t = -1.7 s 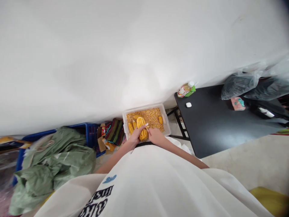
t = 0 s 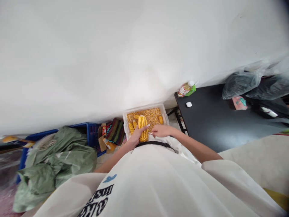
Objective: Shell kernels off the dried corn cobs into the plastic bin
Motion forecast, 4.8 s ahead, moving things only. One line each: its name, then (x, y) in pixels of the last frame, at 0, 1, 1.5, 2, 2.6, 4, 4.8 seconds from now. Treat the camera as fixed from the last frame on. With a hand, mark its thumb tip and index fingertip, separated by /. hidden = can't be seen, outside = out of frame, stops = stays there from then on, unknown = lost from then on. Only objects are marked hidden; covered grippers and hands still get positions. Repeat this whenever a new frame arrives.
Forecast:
right hand: (152, 134)/(155, 138) (149, 135)/(151, 138) (148, 133)/(148, 137) (150, 130)/(151, 135) (150, 132)/(151, 137) (150, 131)/(152, 133) (151, 128)/(151, 132)

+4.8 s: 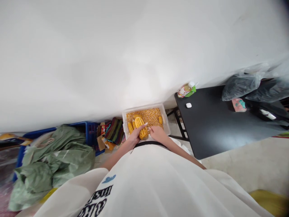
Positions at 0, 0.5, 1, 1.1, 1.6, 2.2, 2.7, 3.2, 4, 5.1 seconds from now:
thin metal shelling tool: (149, 130) (150, 133) (149, 133) (149, 133) (148, 135) (147, 136) (146, 133) (149, 134) (147, 136) (147, 136)
right hand: (150, 129)/(150, 133) (150, 133)/(151, 139) (150, 134)/(152, 140) (150, 135)/(152, 140) (149, 136)/(153, 141) (148, 137)/(150, 141) (148, 134)/(148, 137) (150, 135)/(151, 140) (148, 137)/(149, 141) (148, 137)/(150, 140)

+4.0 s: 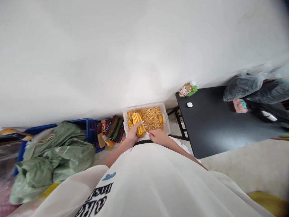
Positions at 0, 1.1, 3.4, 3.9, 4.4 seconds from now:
thin metal shelling tool: (148, 133) (148, 133) (146, 133) (145, 131) (148, 127)
left hand: (144, 123)/(142, 121) (144, 124)/(142, 121) (145, 130)/(141, 124) (146, 125)/(144, 124) (145, 123)/(144, 123)
right hand: (149, 134)/(150, 138) (149, 135)/(150, 137) (148, 134)/(149, 136) (147, 131)/(147, 133) (148, 128)/(148, 132)

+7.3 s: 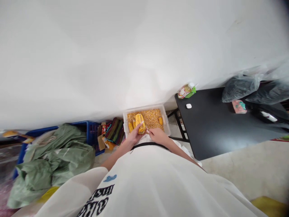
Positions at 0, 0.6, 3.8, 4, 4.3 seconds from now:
thin metal shelling tool: (148, 130) (147, 129) (144, 130) (143, 129) (142, 122)
right hand: (149, 132)/(149, 136) (149, 132)/(149, 135) (145, 130)/(145, 133) (145, 130)/(145, 133) (142, 122)/(145, 126)

